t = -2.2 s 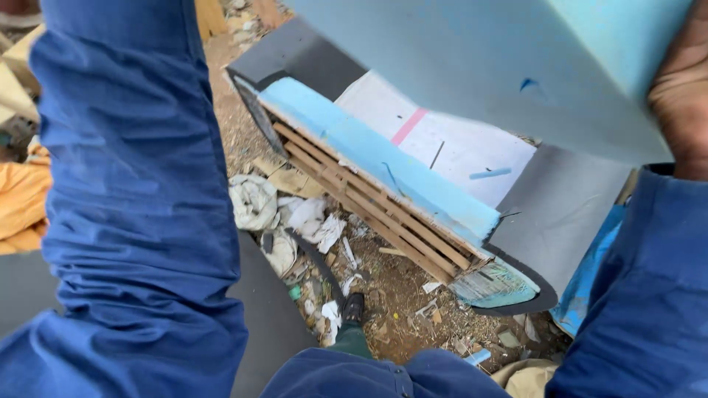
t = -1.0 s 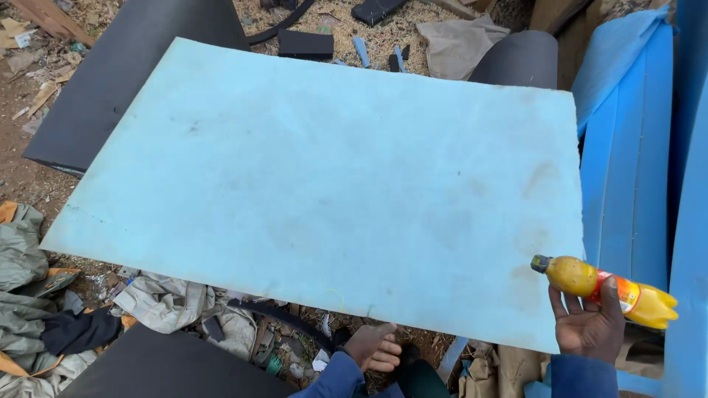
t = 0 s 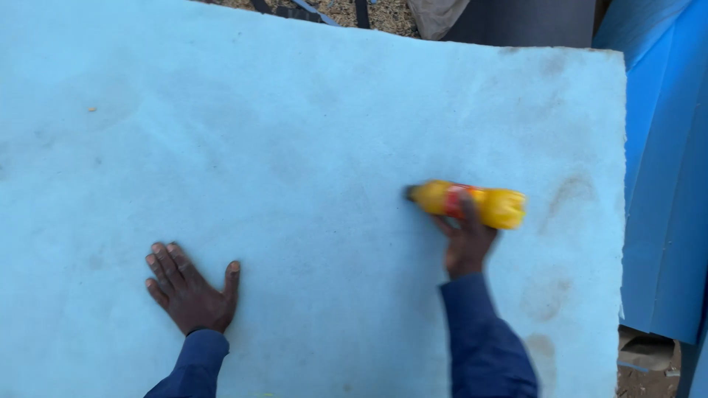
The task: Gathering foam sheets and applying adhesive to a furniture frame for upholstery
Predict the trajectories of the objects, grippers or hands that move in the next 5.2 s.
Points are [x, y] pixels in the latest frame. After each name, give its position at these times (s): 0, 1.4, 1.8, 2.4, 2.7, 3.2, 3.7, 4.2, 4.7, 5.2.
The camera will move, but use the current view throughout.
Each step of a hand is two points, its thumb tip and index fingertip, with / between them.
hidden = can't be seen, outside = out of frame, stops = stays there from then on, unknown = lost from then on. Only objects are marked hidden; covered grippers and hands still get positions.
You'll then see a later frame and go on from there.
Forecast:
plastic bottle of yellow glue: [467, 202] [398, 63] [652, 50] [246, 6] [394, 62] [167, 138] [516, 257] [503, 279] [564, 216] [627, 205]
right hand: [461, 199]/[474, 193] [389, 56]/[408, 53] [636, 33]/[654, 39] outside [379, 60]/[402, 49] [143, 143]/[164, 139] [487, 280]/[513, 251] [492, 271]/[521, 270] [543, 205]/[572, 201] [605, 195]/[635, 195]

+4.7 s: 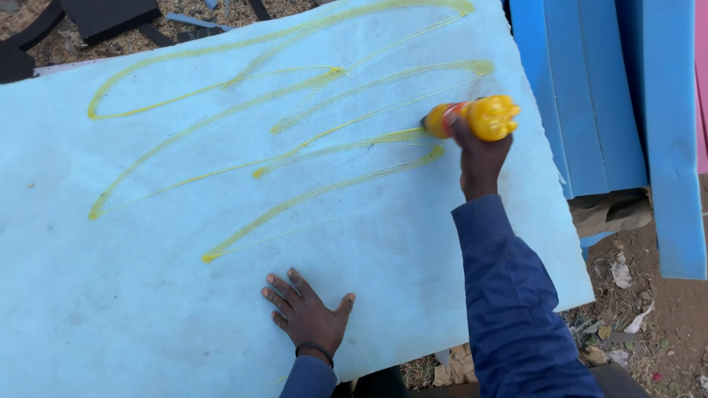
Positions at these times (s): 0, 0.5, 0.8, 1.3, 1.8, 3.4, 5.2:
plastic bottle of yellow glue: [472, 119] [523, 88] [585, 221] [543, 218] [359, 254] [638, 329] outside
left hand: [354, 295]/[288, 273] [342, 311]/[284, 278] [345, 305]/[288, 271] [277, 328]/[261, 294] [237, 341]/[222, 321] [240, 323]/[237, 317] unknown
right hand: [451, 117]/[475, 103] [502, 87]/[527, 77] [576, 211]/[599, 210] [533, 215]/[562, 208] [339, 262]/[353, 245] [621, 318]/[649, 321] outside

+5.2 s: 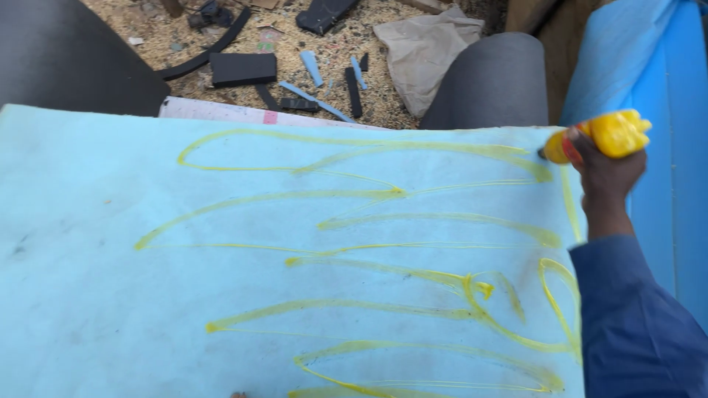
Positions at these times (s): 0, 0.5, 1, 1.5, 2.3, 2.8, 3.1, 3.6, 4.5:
plastic bottle of yellow glue: [597, 138] [467, 208] [334, 278] [268, 225] [151, 144] [289, 165] [253, 152] [52, 78] outside

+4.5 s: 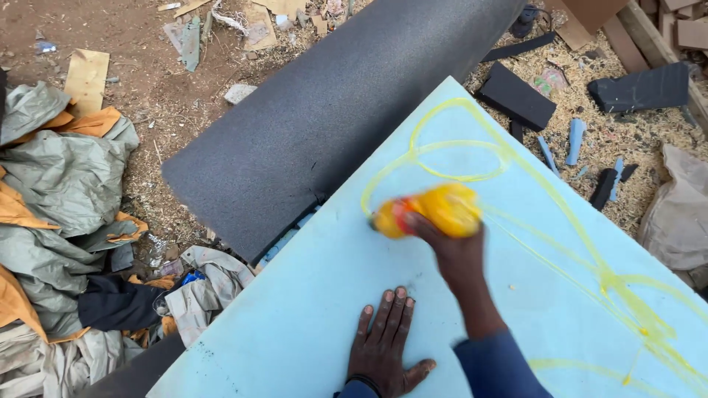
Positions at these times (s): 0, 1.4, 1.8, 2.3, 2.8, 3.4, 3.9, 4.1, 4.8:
plastic bottle of yellow glue: [426, 212] [565, 276] [488, 361] [406, 308] [417, 335] [381, 302] [355, 311] outside outside
left hand: [435, 361]/[410, 300] outside/[362, 376] outside/[359, 396] outside outside outside outside outside outside
right hand: [422, 220]/[433, 203] [558, 277]/[576, 273] [493, 357]/[510, 349] [387, 310]/[406, 294] [408, 333]/[437, 315] [362, 309]/[390, 287] [323, 321]/[363, 289] outside/[273, 387] outside

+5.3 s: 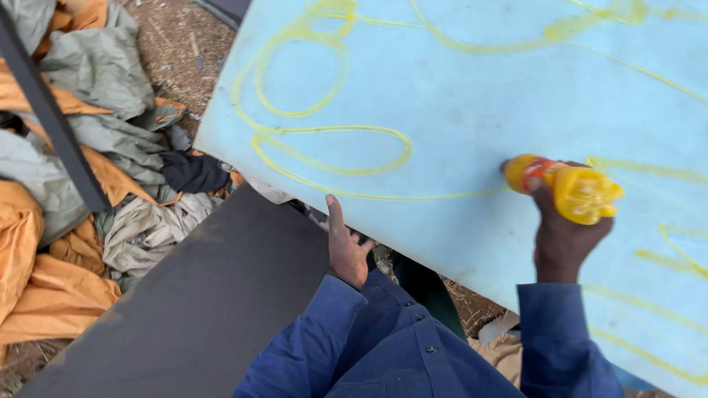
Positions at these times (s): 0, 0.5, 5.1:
plastic bottle of yellow glue: [562, 186] [553, 298] [644, 262]
left hand: [327, 207]/[330, 205] [352, 227]/[367, 229] unknown
right hand: [537, 182]/[571, 173] [534, 292]/[557, 278] [621, 252]/[650, 252]

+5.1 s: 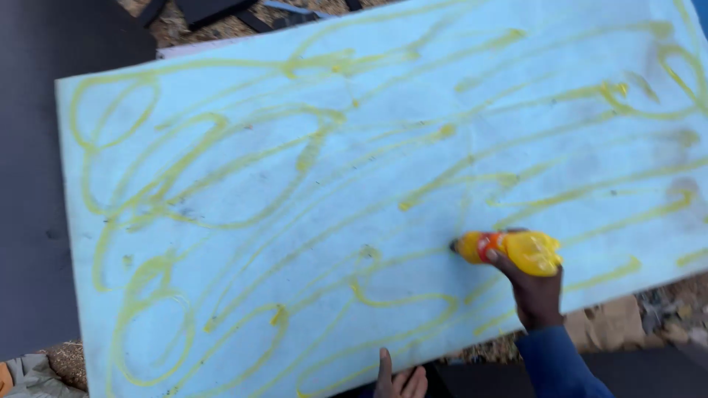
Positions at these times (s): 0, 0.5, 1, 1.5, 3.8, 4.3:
plastic bottle of yellow glue: [507, 250] [575, 297] [518, 324] [584, 288] [607, 269] [639, 318]
right hand: [487, 257]/[505, 237] [551, 302]/[572, 283] [502, 330]/[517, 306] [565, 290]/[581, 274] [594, 270]/[607, 254] [634, 315]/[653, 303]

